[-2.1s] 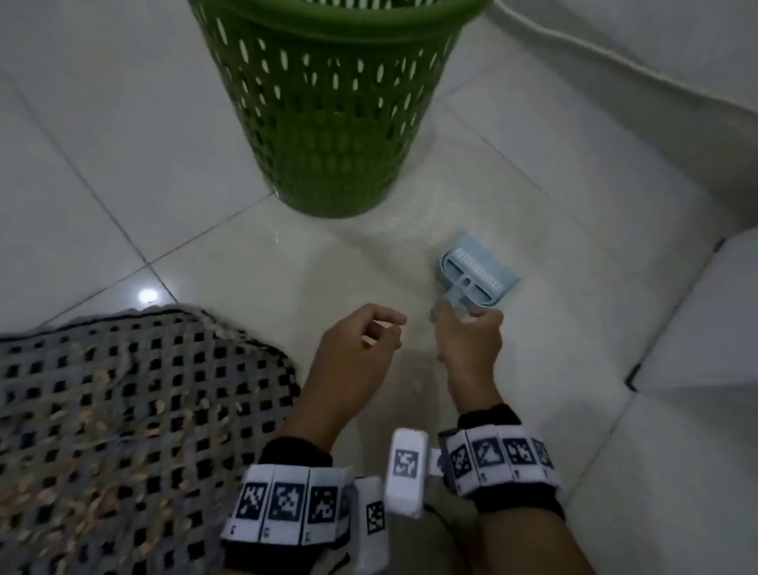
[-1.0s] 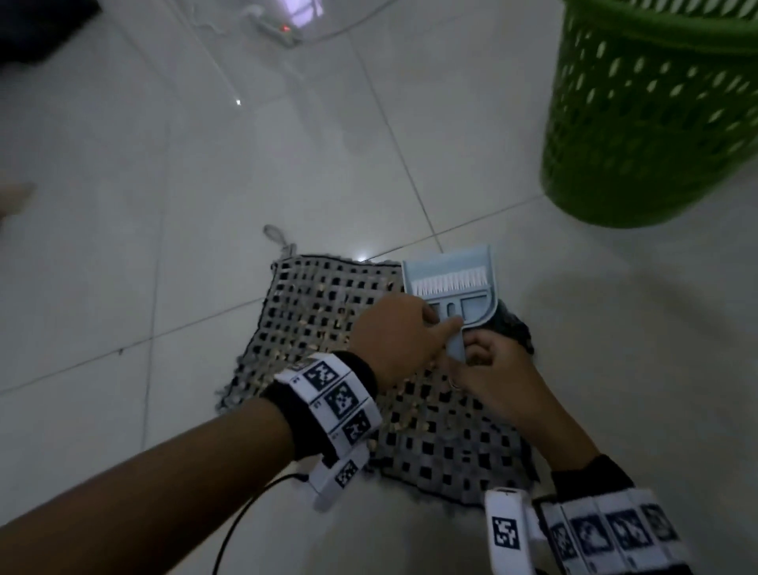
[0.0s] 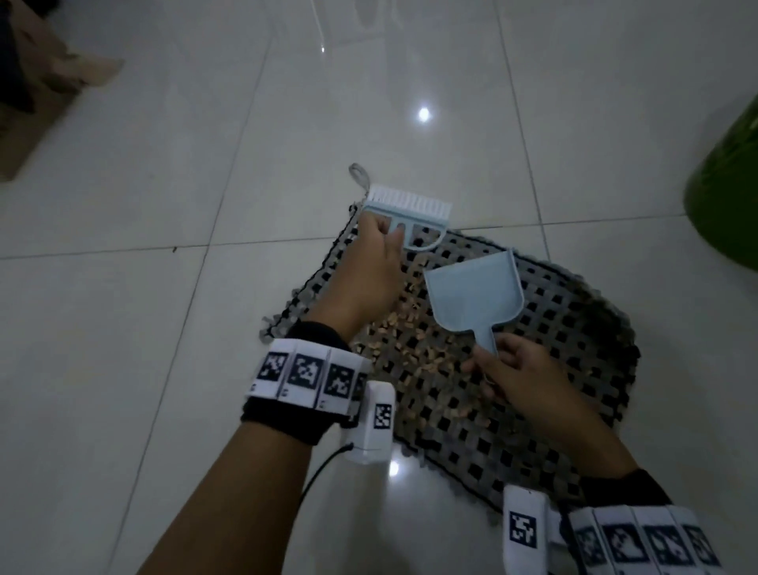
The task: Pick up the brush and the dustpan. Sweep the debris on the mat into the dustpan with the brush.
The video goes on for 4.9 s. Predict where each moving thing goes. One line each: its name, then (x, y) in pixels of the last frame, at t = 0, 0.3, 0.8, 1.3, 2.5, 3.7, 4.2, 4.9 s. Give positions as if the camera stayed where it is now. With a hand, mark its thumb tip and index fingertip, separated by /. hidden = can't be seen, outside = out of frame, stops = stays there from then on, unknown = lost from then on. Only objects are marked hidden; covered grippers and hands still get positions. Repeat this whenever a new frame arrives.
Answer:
small light blue hand brush: (407, 218) (348, 222) (304, 261) (285, 294) (356, 326) (357, 327) (355, 312) (366, 316)
small light blue dustpan: (475, 294) (461, 289) (372, 352) (360, 367) (386, 364) (393, 366) (397, 362) (410, 359)
left hand: (403, 221)/(399, 235) (328, 233)/(337, 225) (284, 272)/(301, 262) (278, 284)/(272, 281) (355, 335)/(351, 357) (352, 333)/(349, 354) (355, 325)/(352, 349) (364, 322)/(348, 352)
right hand: (475, 343)/(469, 344) (472, 322)/(464, 334) (399, 371)/(406, 391) (387, 381)/(403, 376) (400, 383)/(417, 401) (411, 380)/(421, 397) (416, 379)/(431, 398) (433, 374)/(440, 386)

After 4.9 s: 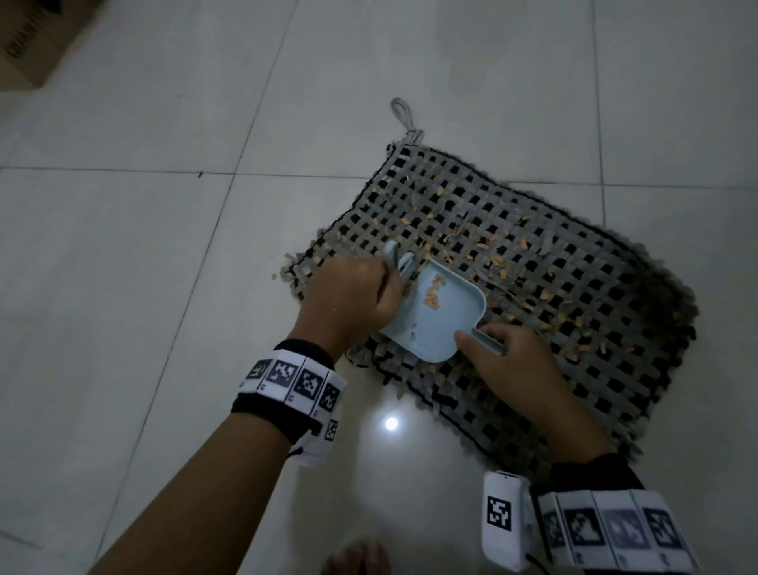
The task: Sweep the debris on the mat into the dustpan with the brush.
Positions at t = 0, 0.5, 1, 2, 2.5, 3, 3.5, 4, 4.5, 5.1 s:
small light blue hand brush: (397, 260) (407, 253) (433, 271) (304, 245) (306, 261) (314, 247) (350, 259) (341, 242) (360, 273) (337, 262)
small light blue dustpan: (436, 312) (444, 313) (464, 313) (385, 320) (388, 322) (391, 323) (395, 322) (404, 323) (411, 322) (433, 325)
left hand: (394, 266)/(374, 295) (400, 260)/(386, 288) (422, 284)/(416, 294) (300, 248)/(298, 272) (307, 266)/(304, 294) (311, 249)/(311, 286) (350, 271)/(341, 303) (339, 247)/(327, 278) (361, 285)/(349, 312) (329, 253)/(333, 281)
right hand: (459, 330)/(464, 344) (469, 331)/(475, 348) (485, 332)/(489, 343) (409, 336)/(423, 355) (414, 337)/(430, 360) (415, 339)/(431, 363) (417, 339)/(432, 363) (431, 336)/(439, 360) (436, 335)/(444, 351) (459, 339)/(465, 345)

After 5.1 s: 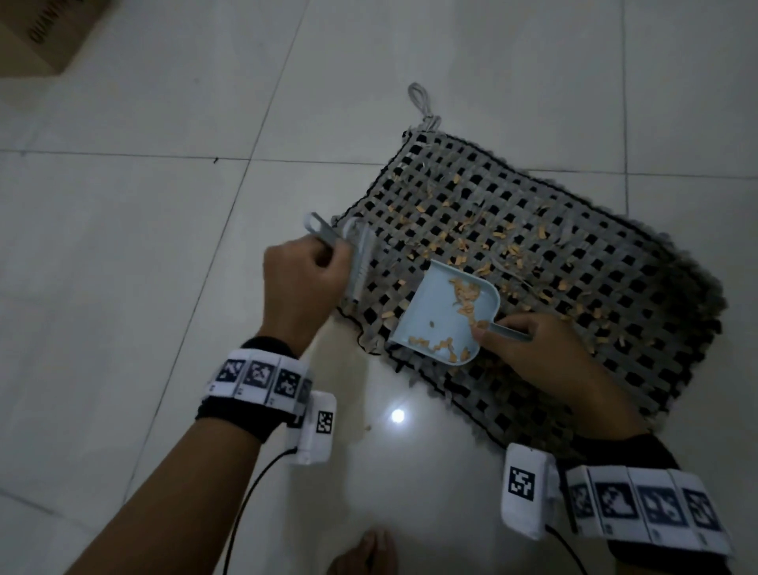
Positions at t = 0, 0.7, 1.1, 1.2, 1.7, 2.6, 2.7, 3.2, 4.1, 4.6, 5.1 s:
small light blue hand brush: (352, 247) (350, 240) (368, 246) (342, 237) (355, 245) (357, 254) (353, 252) (356, 258) (325, 258) (340, 255) (343, 250)
small light blue dustpan: (447, 313) (448, 314) (449, 314) (449, 315) (448, 313) (416, 297) stops
left hand: (344, 237)/(347, 266) (353, 247)/(347, 278) (369, 246)/(373, 276) (343, 234)/(339, 272) (348, 244)/(350, 264) (347, 256)/(350, 255) (348, 255)/(352, 259) (355, 262)/(356, 278) (340, 248)/(321, 276) (352, 250)/(323, 277) (355, 252)/(329, 277)
right hand: (473, 328)/(479, 335) (475, 331)/(481, 342) (475, 331)/(480, 340) (475, 330)/(480, 340) (475, 331)/(481, 341) (437, 317)/(446, 329) (437, 316)/(446, 328) (439, 316)/(448, 331) stops

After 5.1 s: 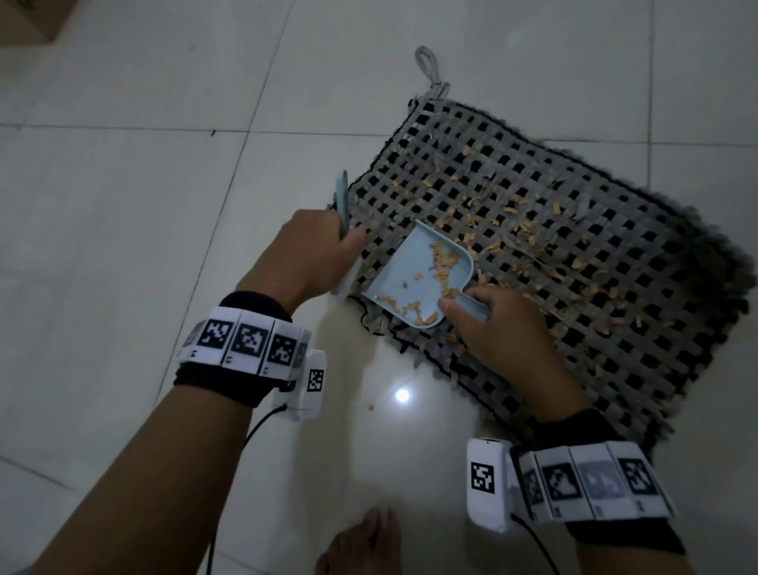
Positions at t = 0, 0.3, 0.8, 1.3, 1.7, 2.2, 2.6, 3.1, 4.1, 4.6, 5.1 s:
small light blue hand brush: (345, 225) (374, 249) (329, 227) (330, 229) (331, 226) (329, 226) (331, 223) (337, 222) (355, 224) (374, 198) (418, 166)
small light blue dustpan: (422, 275) (425, 276) (414, 283) (414, 282) (415, 283) (415, 282) (415, 283) (416, 284) (421, 286) (436, 279) (481, 231)
left hand: (358, 228)/(330, 254) (381, 235)/(359, 269) (342, 233)/(330, 241) (360, 259)/(337, 252) (365, 265)/(340, 249) (370, 264)/(339, 247) (372, 276)/(342, 247) (344, 231)/(335, 262) (364, 223)/(356, 264) (371, 166)/(387, 183) (413, 165)/(410, 182)
right hand: (444, 297)/(454, 314) (444, 297)/(453, 310) (438, 303)/(447, 318) (437, 303)/(454, 326) (438, 302)/(450, 324) (438, 304)/(453, 327) (438, 303)/(453, 326) (440, 304)/(458, 329) (444, 305)/(456, 327) (461, 298)/(466, 314) (498, 249)/(511, 259)

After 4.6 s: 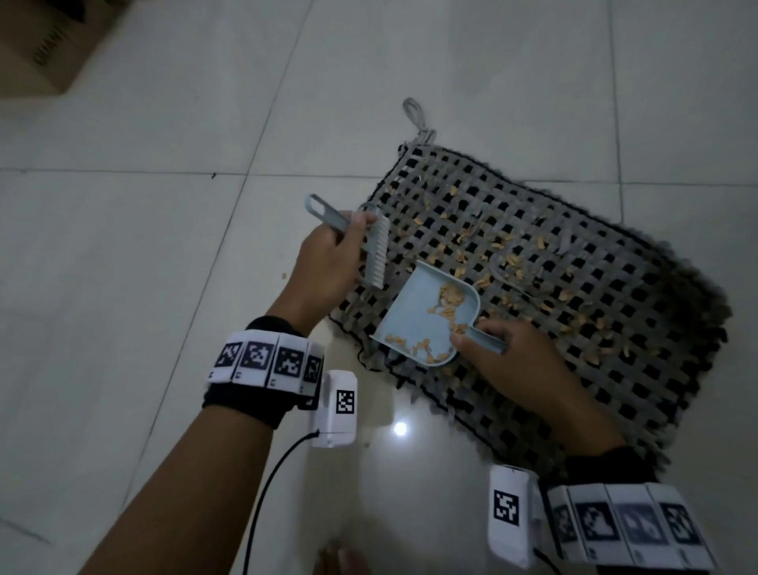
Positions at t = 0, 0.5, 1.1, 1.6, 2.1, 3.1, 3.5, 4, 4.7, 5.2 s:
small light blue hand brush: (367, 239) (408, 209) (426, 228) (457, 243) (352, 206) (358, 193) (355, 189) (372, 211) (383, 217) (401, 239)
small light blue dustpan: (429, 315) (469, 268) (474, 282) (486, 294) (481, 296) (425, 249) (426, 255) (432, 264) (437, 269) (442, 274)
left hand: (364, 211)/(379, 225) (403, 208)/(400, 222) (429, 226)/(423, 245) (465, 242)/(446, 274) (364, 199)/(357, 225) (366, 187)/(355, 220) (364, 179)/(353, 212) (382, 204)/(375, 233) (398, 216)/(385, 257) (409, 220)/(394, 259)
right hand: (453, 333)/(459, 349) (486, 285)/(499, 294) (492, 303)/(502, 319) (508, 312)/(514, 324) (507, 315)/(509, 327) (442, 264)/(454, 290) (441, 270)/(454, 292) (450, 280)/(471, 304) (453, 285)/(467, 303) (460, 288)/(479, 315)

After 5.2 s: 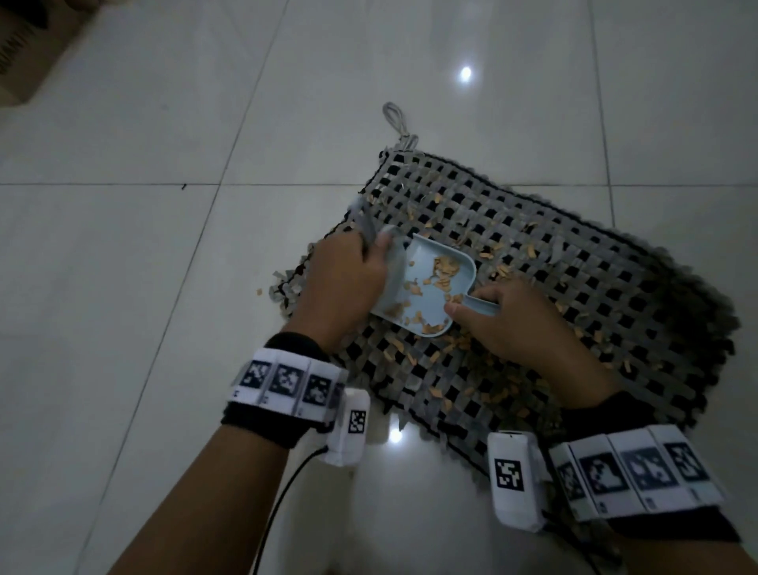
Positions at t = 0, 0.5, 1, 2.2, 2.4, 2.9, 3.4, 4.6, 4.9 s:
small light blue hand brush: (383, 249) (351, 216) (360, 220) (349, 162) (360, 178) (380, 202) (405, 134) (414, 155) (471, 212)
small light blue dustpan: (428, 286) (427, 287) (427, 288) (407, 240) (411, 242) (419, 250) (442, 238) (475, 242) (493, 244)
left hand: (390, 229)/(376, 271) (363, 206)/(356, 238) (375, 220)/(360, 265) (349, 153)/(339, 182) (364, 173)/(350, 200) (380, 182)/(369, 223) (413, 125)/(406, 173) (429, 158)/(421, 197) (477, 213)/(478, 233)
right hand: (447, 301)/(469, 329) (447, 305)/(458, 323) (445, 305)/(461, 327) (424, 250)/(443, 277) (427, 251)/(444, 282) (434, 266)/(452, 295) (456, 254)/(468, 281) (494, 258)/(500, 276) (497, 261)/(502, 276)

